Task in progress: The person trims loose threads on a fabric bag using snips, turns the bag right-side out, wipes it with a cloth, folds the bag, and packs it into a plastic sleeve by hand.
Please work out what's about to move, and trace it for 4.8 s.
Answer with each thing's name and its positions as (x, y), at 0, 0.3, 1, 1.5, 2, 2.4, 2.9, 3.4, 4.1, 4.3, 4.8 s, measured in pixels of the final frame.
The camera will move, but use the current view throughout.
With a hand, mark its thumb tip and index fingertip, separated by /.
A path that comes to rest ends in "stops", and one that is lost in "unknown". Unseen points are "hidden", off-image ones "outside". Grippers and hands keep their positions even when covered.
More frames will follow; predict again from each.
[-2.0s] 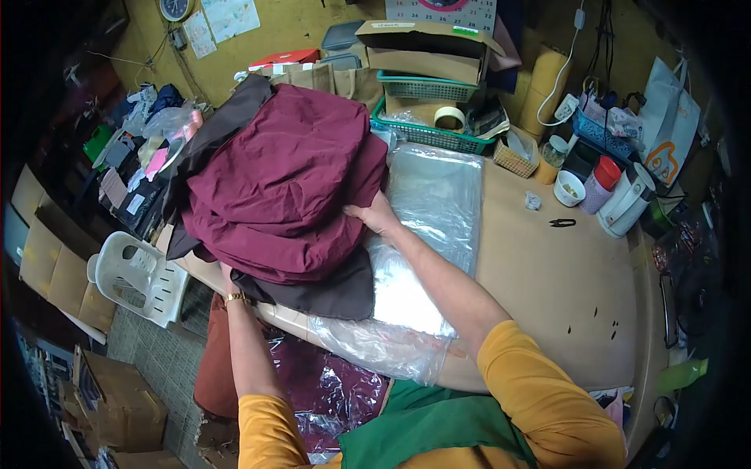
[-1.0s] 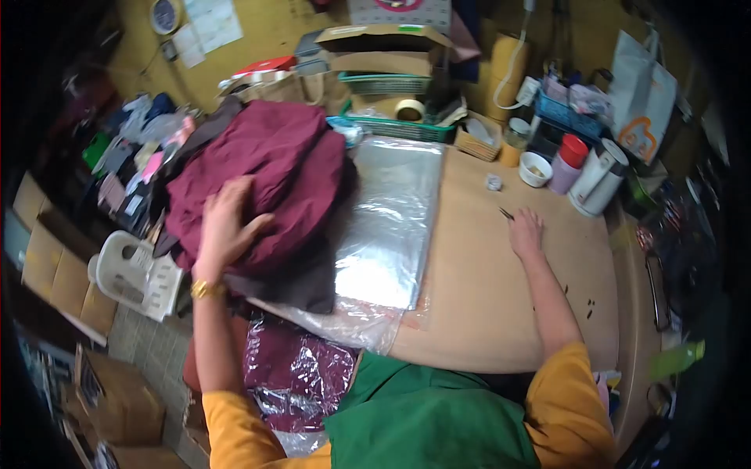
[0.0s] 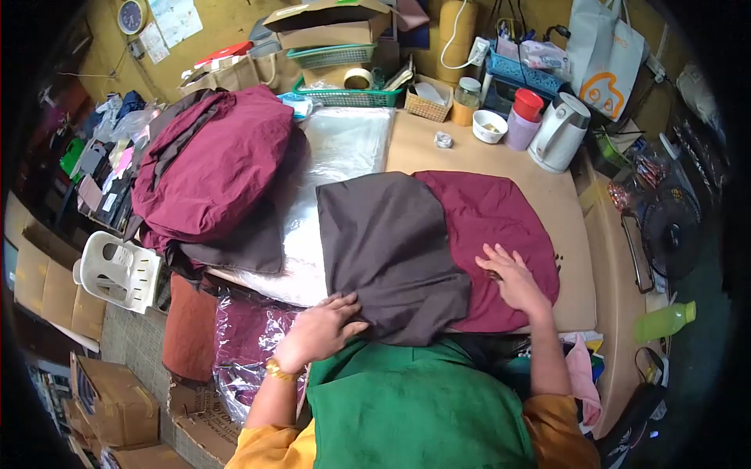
black thread snips: (493, 274) (481, 271) (439, 258) (391, 243) (437, 251) (422, 250) (458, 241) (470, 246) (471, 252) (472, 251) (457, 251)
maroon fabric bag with dark lining: (437, 252) (441, 258) (448, 271) (449, 272) (466, 270) (466, 273) (463, 273) (463, 273) (462, 272) (462, 272) (456, 272)
left hand: (365, 322)/(356, 293) (334, 272)/(320, 258) (363, 258)/(352, 236) (346, 241)/(353, 237) (386, 237)/(393, 252) (393, 239)/(396, 256) (368, 239)/(372, 234) (372, 238)/(378, 247) (391, 262)/(388, 272) (350, 242)/(356, 258) unknown
right hand: (499, 279)/(480, 261) (463, 278)/(453, 268) (367, 218)/(360, 195) (381, 248)/(392, 242) (433, 262)/(433, 244) (425, 256)/(430, 256) (424, 239)/(436, 246) (435, 242)/(442, 257) (436, 246)/(445, 260) (440, 247)/(446, 259) (431, 249)/(436, 260)

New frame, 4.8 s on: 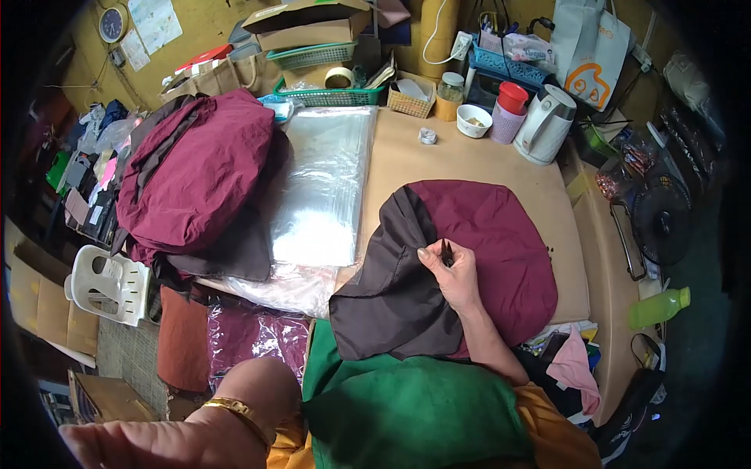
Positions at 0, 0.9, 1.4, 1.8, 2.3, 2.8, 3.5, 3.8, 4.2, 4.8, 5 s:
black thread snips: (447, 253) (439, 253) (434, 241) (429, 243) (423, 237) (379, 259) (429, 249) (428, 263) (429, 224) (437, 229) (437, 229)
maroon fabric bag with dark lining: (446, 270) (442, 271) (435, 272) (443, 269) (446, 269) (442, 270) (442, 270) (432, 265) (431, 254) stops
right hand: (420, 250)/(425, 259) (407, 245)/(413, 256) (402, 239)/(409, 249) (400, 241)/(408, 253) (402, 239)/(414, 232) (391, 268)/(390, 263) (402, 243)/(407, 253) (414, 260)/(420, 246) (421, 231)/(430, 209) (476, 371)/(473, 373) (475, 368)/(472, 369)

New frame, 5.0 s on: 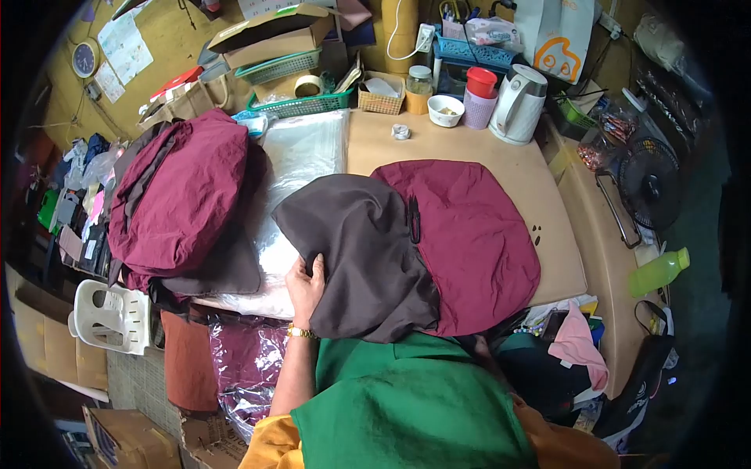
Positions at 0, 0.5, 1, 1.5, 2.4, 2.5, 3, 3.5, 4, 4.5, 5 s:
black thread snips: (413, 219) (413, 219) (413, 219) (413, 219) (413, 219) (413, 219) (413, 219) (413, 219) (443, 217) (450, 190) (393, 253)
maroon fabric bag with dark lining: (413, 250) (418, 245) (416, 223) (417, 219) (419, 219) (418, 218) (431, 241) (430, 251) (416, 244) (410, 234) (409, 235)
left hand: (318, 257)/(315, 250) (343, 246)/(334, 258) (343, 251)/(338, 252) (345, 241)/(339, 239) (346, 249)/(343, 240) (348, 251)/(345, 241) (341, 245)/(342, 251) (330, 237)/(334, 234) (302, 232)/(316, 226) (341, 283)/(331, 268) (306, 280)/(312, 286)
right hand: (476, 356)/(473, 358) (477, 341)/(474, 342) (467, 283)/(465, 285) (469, 293)/(467, 295) (471, 313)/(469, 314) (472, 312)/(470, 314) (475, 338)/(473, 339) (502, 293)/(503, 299) (442, 222)/(446, 213) (439, 184)/(442, 196) (382, 254)/(386, 249)

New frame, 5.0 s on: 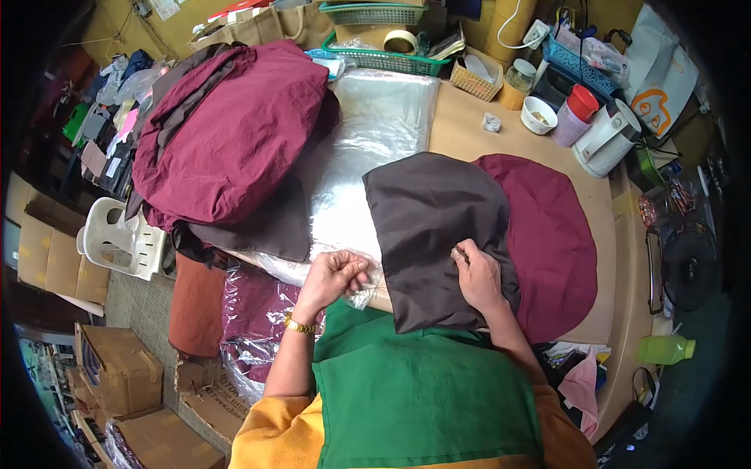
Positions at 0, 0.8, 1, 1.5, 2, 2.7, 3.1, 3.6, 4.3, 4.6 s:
black thread snips: (461, 254) (463, 200) (472, 196) (474, 199) (449, 198) (424, 204) (424, 199) (425, 202) (426, 213) (455, 187)
maroon fabric bag with dark lining: (487, 244) (490, 233) (491, 233) (496, 225) (497, 225) (504, 234) (508, 236) (508, 235) (507, 237) (503, 240)
left hand: (364, 263)/(369, 270) (387, 223)/(384, 226) (302, 207)/(309, 231) (387, 201)/(384, 217) (371, 204)/(384, 219) (389, 208)/(406, 218) (401, 210)/(416, 222) (398, 208)/(409, 226) (395, 211)/(407, 227) (398, 204)/(406, 214)
right hand: (453, 255)/(458, 250) (450, 196)/(458, 177) (461, 192)/(464, 184) (465, 193)/(468, 187) (451, 204)/(453, 181) (437, 205)/(438, 190) (436, 211)/(442, 196) (438, 208)/(448, 202) (439, 222)/(448, 215) (429, 188)/(447, 153)

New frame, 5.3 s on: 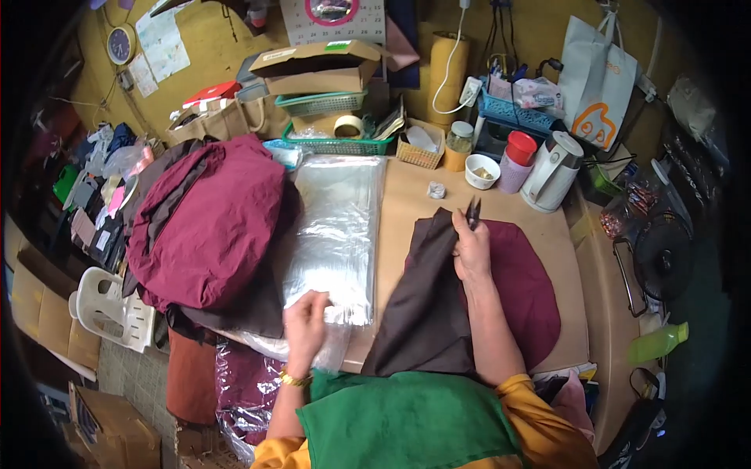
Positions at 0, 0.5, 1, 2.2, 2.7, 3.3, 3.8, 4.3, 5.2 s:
black thread snips: (473, 213) (451, 237) (466, 226) (390, 298) (404, 242) (428, 241) (427, 245) (423, 248) (406, 270)
maroon fabric bag with dark lining: (467, 297) (465, 302) (467, 299) (450, 300) stops
left hand: (323, 293)/(328, 304) (400, 275)/(393, 278) (361, 283)/(343, 244) (350, 298)/(358, 313) (377, 291)/(378, 295) (292, 279)/(299, 296) (368, 280)/(366, 284) (357, 281)/(356, 293) (366, 285)/(364, 286)
right hand: (455, 210)/(452, 214) (431, 233)/(427, 244) (453, 220)/(444, 238) (389, 305)/(399, 293) (375, 258)/(386, 220) (405, 245)/(412, 250) (405, 248)/(414, 254) (399, 252)/(411, 257) (392, 280)/(401, 257)

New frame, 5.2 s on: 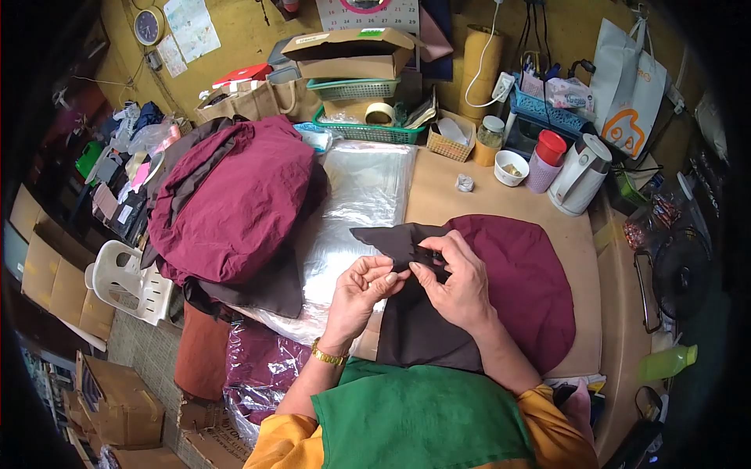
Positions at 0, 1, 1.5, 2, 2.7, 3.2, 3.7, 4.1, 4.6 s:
black thread snips: (431, 257) (406, 277) (460, 210) hidden hidden (397, 282) (417, 273) (408, 271) (406, 276)
maroon fabric bag with dark lining: (474, 295) (475, 295) (475, 289) (465, 275) (462, 282) (461, 284) (463, 284) stops
left hand: (389, 269)/(387, 271) (374, 266)/(385, 273) (405, 290)/(399, 291) (329, 285)/(329, 301) (372, 283)/(376, 291) (382, 276)/(379, 272) (357, 282)/(361, 292) (384, 277)/(377, 267) (372, 277)/(372, 286)
right hand: (416, 267)/(426, 243) (410, 284)/(414, 272) (443, 208)/(442, 213) (452, 286)/(441, 262) (456, 292)/(441, 274) (387, 285)/(393, 274) (409, 276)/(414, 263) (396, 269)/(404, 258) (399, 280)/(404, 267)

